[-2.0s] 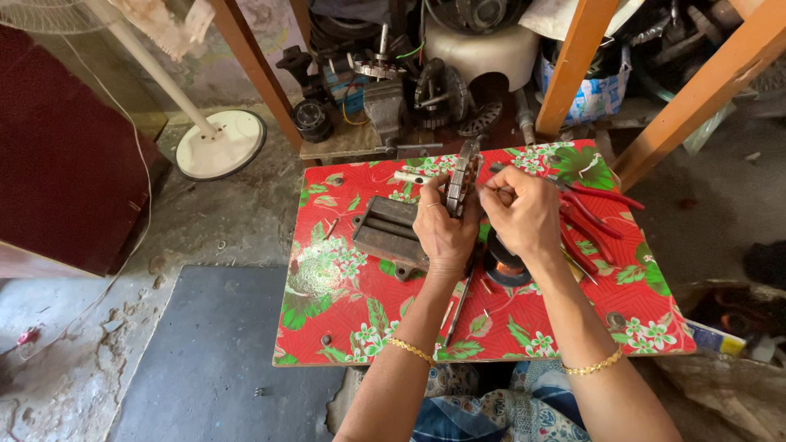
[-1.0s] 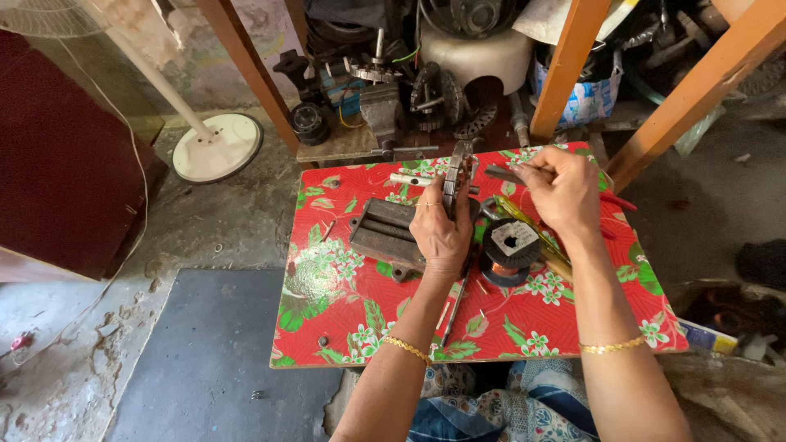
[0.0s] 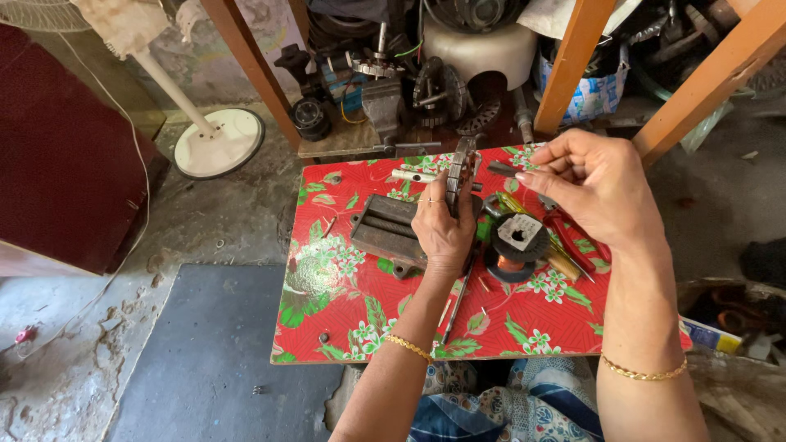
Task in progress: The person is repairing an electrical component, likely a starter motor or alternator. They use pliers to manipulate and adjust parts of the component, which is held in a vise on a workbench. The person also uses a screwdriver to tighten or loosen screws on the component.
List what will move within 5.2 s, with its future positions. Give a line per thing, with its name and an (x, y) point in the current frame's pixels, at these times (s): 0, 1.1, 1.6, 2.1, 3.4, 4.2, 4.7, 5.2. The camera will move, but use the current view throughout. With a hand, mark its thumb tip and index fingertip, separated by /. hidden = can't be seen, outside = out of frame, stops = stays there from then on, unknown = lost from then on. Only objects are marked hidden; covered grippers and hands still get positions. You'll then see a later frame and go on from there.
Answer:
right hand: (526, 178)/(534, 164) (584, 140)/(606, 95) (500, 185)/(493, 164) (499, 192)/(494, 142) (436, 169)/(442, 159) (447, 142)/(461, 139) (472, 140)/(485, 140) (435, 147)/(446, 145)

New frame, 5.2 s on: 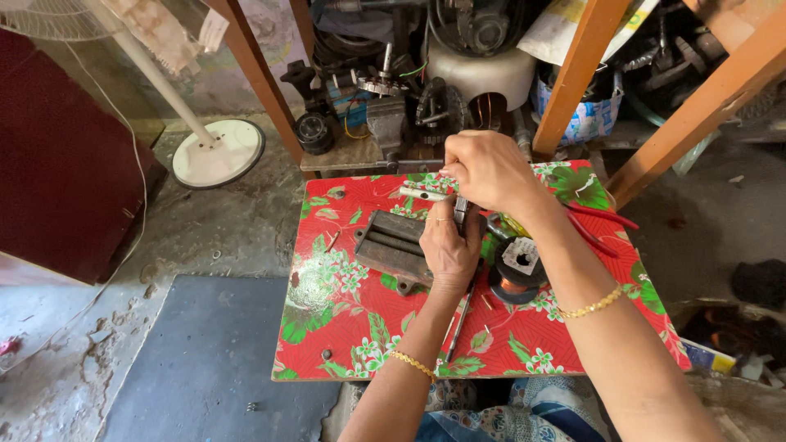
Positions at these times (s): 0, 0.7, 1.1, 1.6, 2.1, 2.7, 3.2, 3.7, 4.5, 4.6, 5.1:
slotted metal motor stator on shaft: (462, 209) (471, 195) (473, 195) (473, 196) (466, 204) (468, 198) (470, 194) (475, 175) (471, 191) stops
left hand: (475, 209)/(456, 197) (477, 214)/(446, 195) (476, 210)/(456, 184) (478, 209)/(461, 187) (475, 208)/(457, 189) (478, 211)/(447, 198) (479, 208)/(452, 196) (465, 204)/(438, 182) (473, 209)/(455, 188) stops
right hand: (448, 167)/(459, 166) (481, 212)/(491, 219) (488, 210)/(498, 218) (496, 174)/(506, 179) (468, 175)/(480, 178) (441, 181)/(449, 177) (481, 201)/(485, 203) (451, 209)/(457, 212) (476, 201)/(484, 204) (474, 201)/(484, 206) (498, 203)/(503, 210)

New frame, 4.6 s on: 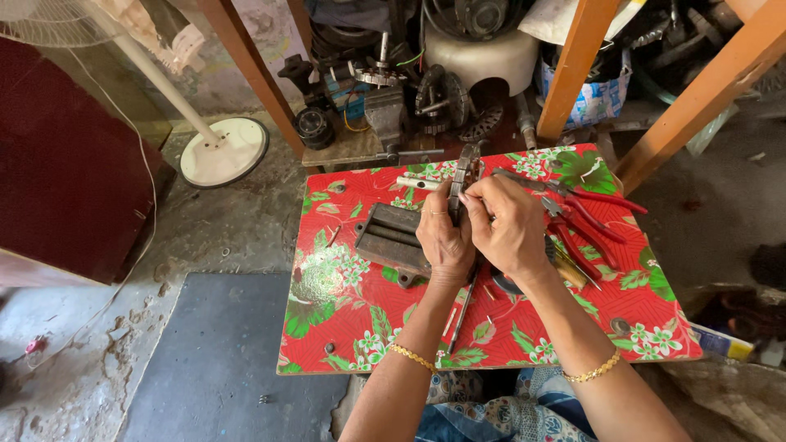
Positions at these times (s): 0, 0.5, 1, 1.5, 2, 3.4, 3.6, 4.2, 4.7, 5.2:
slotted metal motor stator on shaft: (463, 183) (463, 184) (464, 185) (460, 187) (457, 202) (468, 183) (465, 184) (464, 186) (465, 185) (473, 176)
left hand: (466, 201)/(447, 181) (469, 197)/(447, 180) (472, 198)/(450, 183) (468, 196)/(447, 180) (473, 200)/(450, 181) (475, 207)/(453, 181) (469, 208)/(447, 186) (473, 200)/(450, 189) (470, 199)/(452, 180) (482, 182)/(448, 160)
right hand: (464, 194)/(475, 198) (491, 194)/(496, 202) (485, 174)/(493, 178) (471, 164)/(487, 168) (451, 160)/(463, 159) (476, 210)/(477, 203) (470, 202)/(475, 200) (492, 200)/(498, 204) (490, 203)/(493, 213) (486, 212)/(484, 220)

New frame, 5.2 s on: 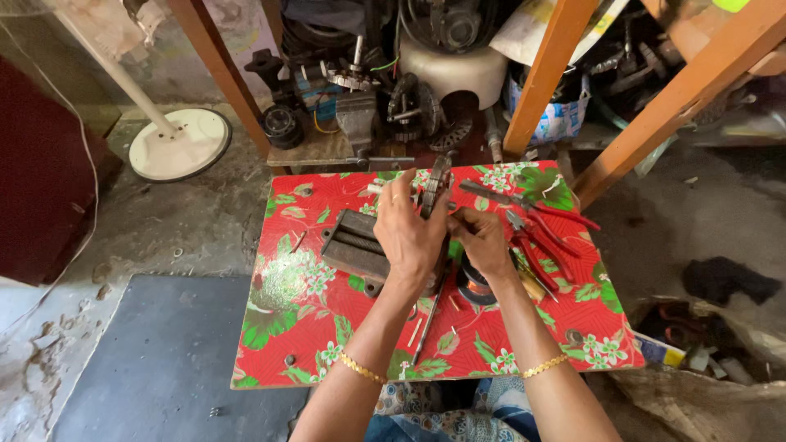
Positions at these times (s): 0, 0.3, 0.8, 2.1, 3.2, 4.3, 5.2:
left hand: (444, 193)/(412, 171) (442, 181)/(421, 181) (438, 192)/(420, 197) (435, 195)/(415, 206) (437, 201)/(417, 196) stops
right hand: (447, 222)/(446, 229) (450, 215)/(448, 225) (450, 216)/(446, 218) (454, 217)/(451, 219) (451, 221)/(451, 219) (458, 216)/(464, 223) (460, 219)/(459, 216)

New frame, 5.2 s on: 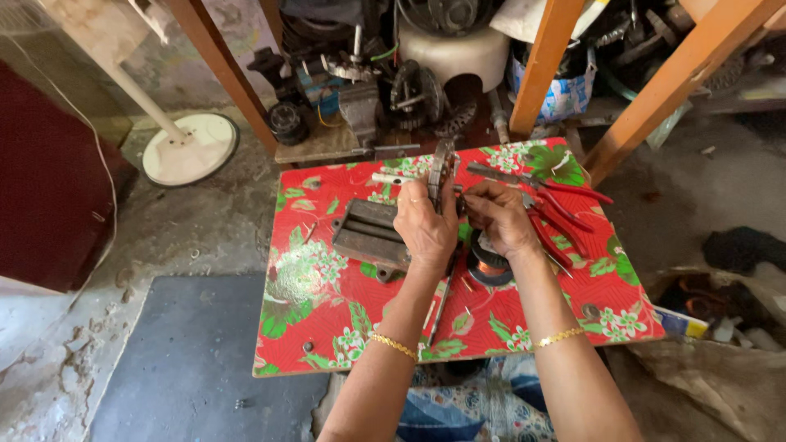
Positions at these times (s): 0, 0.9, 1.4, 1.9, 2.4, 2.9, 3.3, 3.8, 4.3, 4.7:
right hand: (474, 200)/(473, 198) (475, 190)/(478, 196) (472, 193)/(477, 200) (472, 193)/(475, 199) (471, 194)/(476, 198) (471, 192)/(473, 195) (460, 189)/(462, 175) (462, 201)/(464, 194) (469, 172)/(476, 173) (480, 169)/(486, 174)

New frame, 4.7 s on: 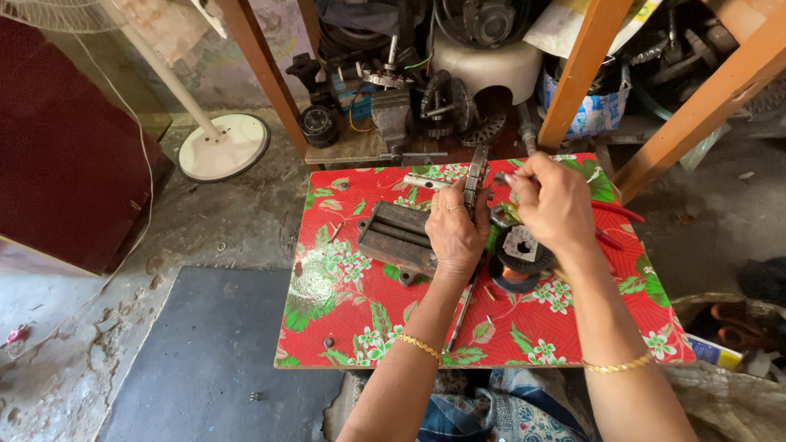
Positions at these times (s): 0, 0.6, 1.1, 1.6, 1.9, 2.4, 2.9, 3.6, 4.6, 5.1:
black spool of copper wire: (519, 259) (519, 259) (531, 266) (532, 268) (529, 258) (524, 273) (514, 276) (516, 271) stops
right hand: (514, 176)/(520, 180) (530, 255)/(534, 260) (544, 203)/(545, 204) (568, 224)/(582, 243) (567, 178)/(544, 217) (561, 197)/(574, 205) (511, 231)/(519, 227) (560, 186)/(553, 212) (520, 243)/(520, 228) (546, 296)/(543, 255)

